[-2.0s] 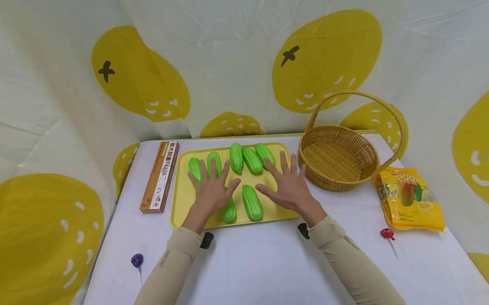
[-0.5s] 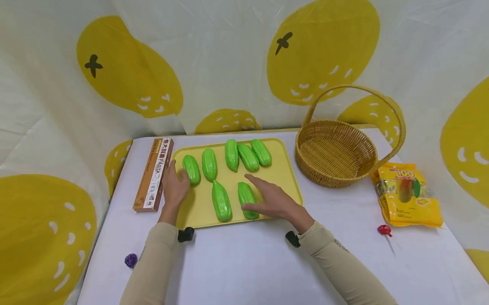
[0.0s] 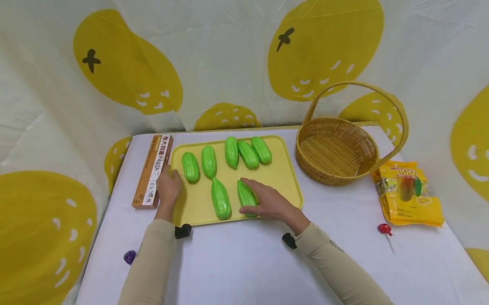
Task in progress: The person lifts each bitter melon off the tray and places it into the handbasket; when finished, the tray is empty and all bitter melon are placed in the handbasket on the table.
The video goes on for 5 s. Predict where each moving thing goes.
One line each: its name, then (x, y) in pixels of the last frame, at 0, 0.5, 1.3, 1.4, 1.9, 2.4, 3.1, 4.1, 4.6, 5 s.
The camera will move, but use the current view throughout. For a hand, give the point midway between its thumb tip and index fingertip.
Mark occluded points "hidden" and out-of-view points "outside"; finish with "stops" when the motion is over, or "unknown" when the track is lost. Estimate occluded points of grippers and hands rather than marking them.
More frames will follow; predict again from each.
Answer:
green bitter melon: (247, 198) (247, 198) (246, 197) (246, 197) (246, 194) (248, 186) (278, 157) (322, 140) (337, 149) (338, 152)
right hand: (245, 196) (245, 197) (246, 199) (245, 199) (246, 196) (250, 188) (283, 158) (330, 135) (343, 143) (344, 146)

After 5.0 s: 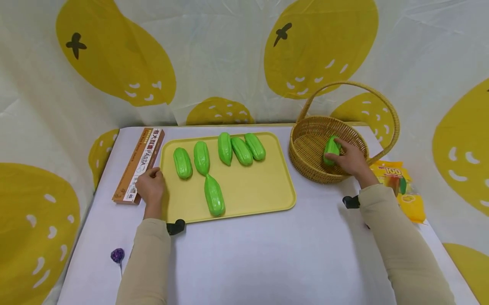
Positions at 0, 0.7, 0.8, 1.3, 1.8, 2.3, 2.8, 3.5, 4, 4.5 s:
right hand: (336, 146) (336, 150) (336, 150) (336, 150) (337, 150) (335, 138) (304, 141) (238, 172) (216, 190) (211, 195)

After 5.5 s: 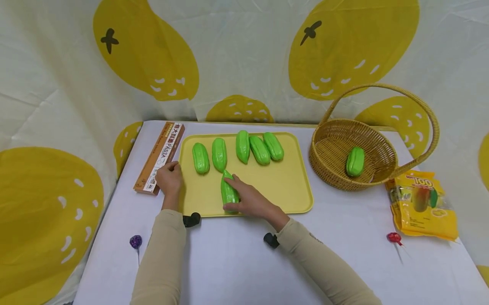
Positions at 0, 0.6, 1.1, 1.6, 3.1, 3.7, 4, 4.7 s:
green bitter melon with pointed tip: (230, 192) (230, 187) (236, 180) (264, 164) (332, 147) (337, 152) (336, 154) (344, 158)
right hand: (228, 193) (229, 188) (237, 181) (266, 165) (338, 142) (342, 146) (340, 149) (347, 152)

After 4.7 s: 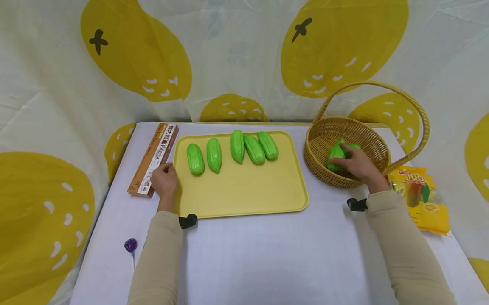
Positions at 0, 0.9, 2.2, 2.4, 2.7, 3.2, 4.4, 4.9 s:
right hand: (341, 150) (342, 152) (331, 134) (318, 133) (301, 134) (283, 140) (272, 142) (272, 142)

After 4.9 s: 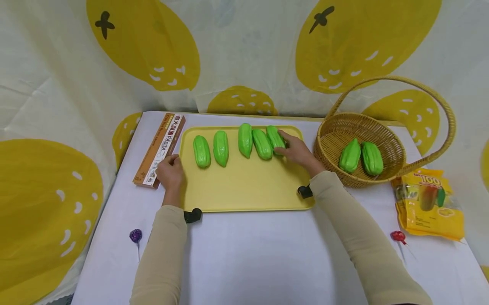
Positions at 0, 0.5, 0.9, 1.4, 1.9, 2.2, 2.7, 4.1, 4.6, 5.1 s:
green bitter melon: (276, 141) (277, 140) (277, 139) (279, 136) (294, 133) (307, 132) (321, 134) (337, 148) (341, 149) (343, 152)
right hand: (282, 138) (283, 138) (284, 137) (287, 136) (303, 135) (316, 134) (330, 136) (346, 147) (349, 147) (352, 148)

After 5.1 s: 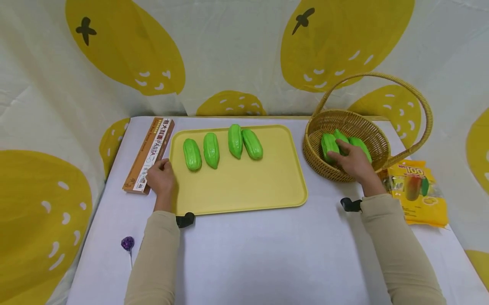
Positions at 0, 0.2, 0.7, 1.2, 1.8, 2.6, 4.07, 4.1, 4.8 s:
right hand: (338, 144) (337, 145) (336, 147) (336, 149) (336, 149) (333, 136) (260, 140) (260, 140) (255, 141)

